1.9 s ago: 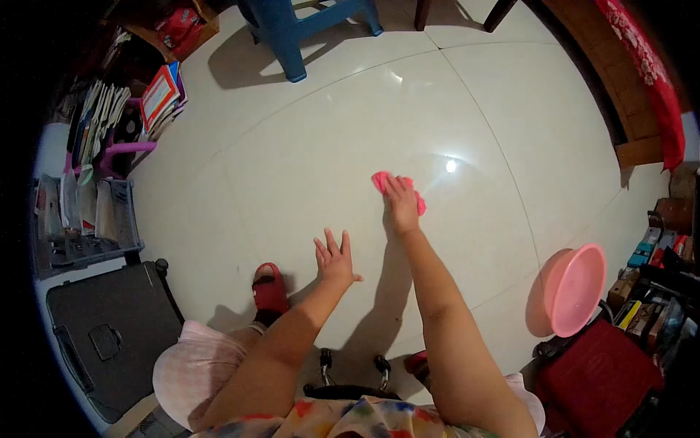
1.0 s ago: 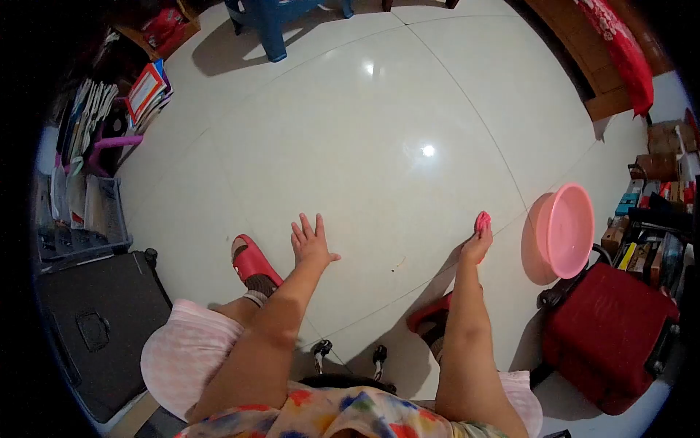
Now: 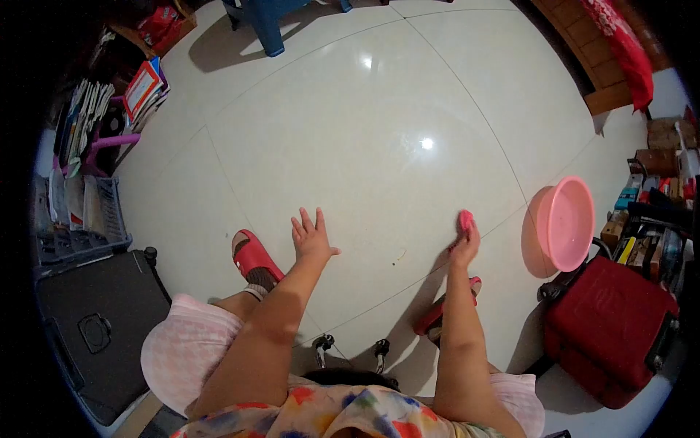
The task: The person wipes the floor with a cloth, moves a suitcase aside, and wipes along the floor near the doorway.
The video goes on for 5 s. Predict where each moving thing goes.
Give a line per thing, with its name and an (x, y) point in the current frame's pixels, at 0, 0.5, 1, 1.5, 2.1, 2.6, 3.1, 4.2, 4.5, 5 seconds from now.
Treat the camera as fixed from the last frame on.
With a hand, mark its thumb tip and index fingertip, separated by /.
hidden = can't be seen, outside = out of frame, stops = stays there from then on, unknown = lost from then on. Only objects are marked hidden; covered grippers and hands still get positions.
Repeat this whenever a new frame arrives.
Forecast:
pink cleaning cloth: (466, 222) (384, 238) (442, 261) (369, 239) (310, 182) (329, 213) (313, 233) (305, 217) (302, 220) (309, 213)
right hand: (469, 226)/(470, 216) (375, 239)/(377, 224) (437, 270)/(445, 259) (356, 236)/(377, 226) (301, 189)/(298, 170) (328, 210)/(325, 192) (311, 233)/(300, 198) (304, 212)/(298, 187) (300, 221)/(297, 204) (303, 220)/(306, 202)

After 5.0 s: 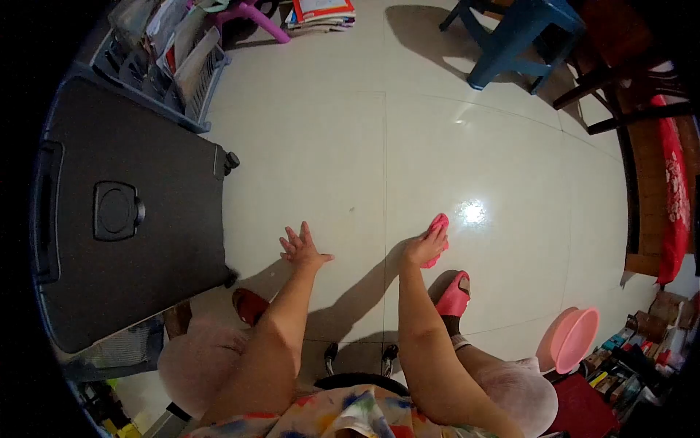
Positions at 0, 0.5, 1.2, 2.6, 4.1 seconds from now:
pink cleaning cloth: (436, 235) (354, 199) (437, 170) (436, 203) (368, 136)
left hand: (332, 261)/(301, 222) (332, 260)/(302, 222) (333, 261)/(302, 223) (310, 263)/(279, 229) (298, 256)/(265, 226)
right hand: (425, 236)/(440, 224) (347, 204)/(344, 188) (427, 171)/(432, 156) (431, 212)/(434, 199) (362, 141)/(364, 126)

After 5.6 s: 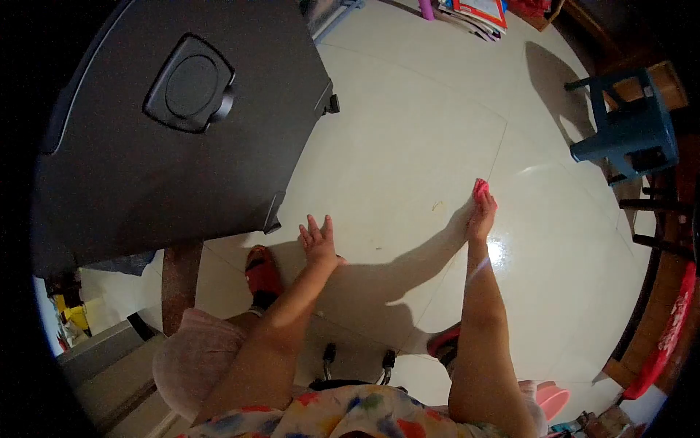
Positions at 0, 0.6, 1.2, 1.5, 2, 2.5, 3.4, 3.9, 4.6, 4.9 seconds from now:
pink cleaning cloth: (481, 192) (375, 221) (348, 251) stops
large dark gray suitcase: (186, 126) (186, 126) (186, 126) (186, 126) (186, 126) (186, 84) (257, 38) (391, 7) (532, 31) (543, 22)
left hand: (344, 265)/(327, 216) (343, 263)/(327, 217) (329, 257)/(328, 254) (281, 256)/(277, 253) (115, 228)/(116, 221) (111, 201)/(98, 182) (160, 221)/(131, 158) (251, 183)/(210, 93) (443, 147)/(430, 63) (467, 130)/(472, 55)
right hand: (484, 198)/(483, 187) (366, 226)/(363, 213) (339, 240)/(337, 223) (308, 227)/(304, 203) (191, 256)/(205, 199) (149, 260)/(167, 192) (202, 181)/(275, 117) (432, 141)/(501, 111) (595, 143)/(603, 141) (601, 120)/(610, 124)

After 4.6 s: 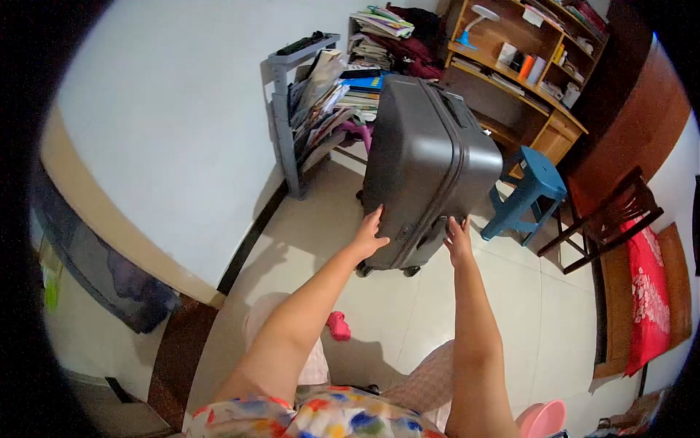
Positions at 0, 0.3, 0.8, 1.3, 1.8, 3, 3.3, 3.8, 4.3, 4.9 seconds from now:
pink cleaning cloth: (339, 326) (339, 326) (339, 326) (339, 326) (339, 326) (347, 288) (361, 276) (357, 238) (342, 203) (297, 203)
large dark gray suitcase: (429, 173) (435, 164) (438, 160) (418, 176) stops
left hand: (389, 240)/(380, 206) (397, 231)/(396, 199) (366, 231)/(367, 207) (324, 253)/(334, 230) (294, 289)/(302, 261) (288, 306)/(279, 279) (292, 297)/(280, 273) (293, 280)/(270, 259) stops
right hand: (450, 218)/(466, 215) (460, 207)/(474, 205) (445, 211)/(456, 210) (396, 233)/(402, 222) (341, 262)/(346, 249) (349, 294)/(348, 283) (354, 282)/(360, 270) (348, 240)/(354, 229) (336, 207)/(336, 194) (294, 205)/(293, 198)

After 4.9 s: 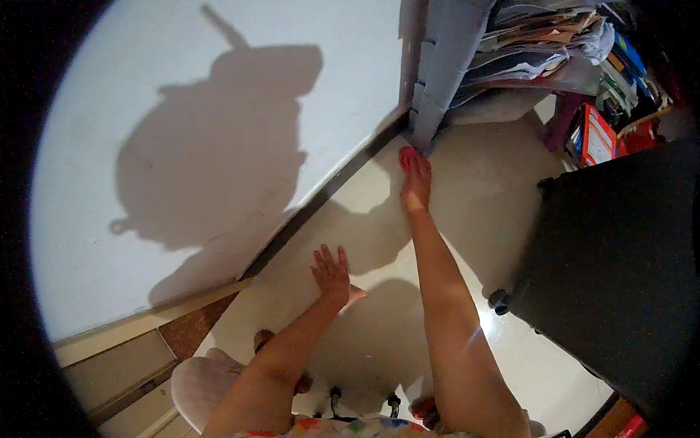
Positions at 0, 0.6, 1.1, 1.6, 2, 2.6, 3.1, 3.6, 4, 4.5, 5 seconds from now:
pink cleaning cloth: (413, 162) (380, 169) (343, 225) (344, 301) (463, 278) (446, 214) (359, 262) (383, 311) (476, 263) (364, 314) (467, 296)
left hand: (364, 295)/(339, 247) (364, 296)/(338, 248) (351, 293)/(328, 250) (337, 331)/(309, 289) (345, 325)/(310, 286) stops
right hand: (406, 166)/(410, 151) (372, 173)/(372, 157) (346, 237)/(336, 223) (348, 309)/(337, 299) (461, 281)/(468, 264) (438, 217)/(438, 200) (360, 274)/(351, 259) (392, 313)/(385, 298) (469, 261)/(475, 249) (364, 324)/(357, 314) (467, 297)/(473, 285)

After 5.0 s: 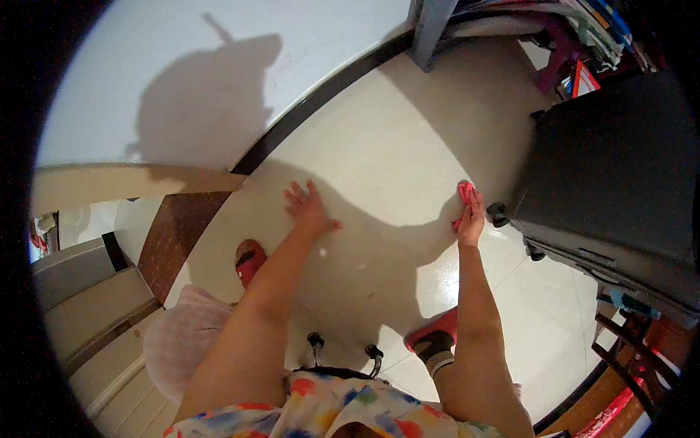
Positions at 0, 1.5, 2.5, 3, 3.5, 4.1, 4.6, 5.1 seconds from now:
pink cleaning cloth: (467, 200) (412, 202) (386, 72) (299, 131) (256, 179) (289, 226) (407, 141) (309, 139)
left hand: (338, 228)/(306, 181) (289, 231)/(261, 196) (293, 229)/(262, 194) (290, 227)/(264, 193) (261, 237)/(251, 215) (277, 243)/(255, 219) (286, 257)/(254, 221) (288, 258)/(259, 222)
right hand: (467, 200)/(472, 191) (397, 206)/(411, 192) (379, 75)/(381, 61) (292, 141)/(294, 126) (252, 187)/(248, 176) (295, 228)/(286, 218) (400, 141)/(406, 129) (307, 149)/(303, 133)

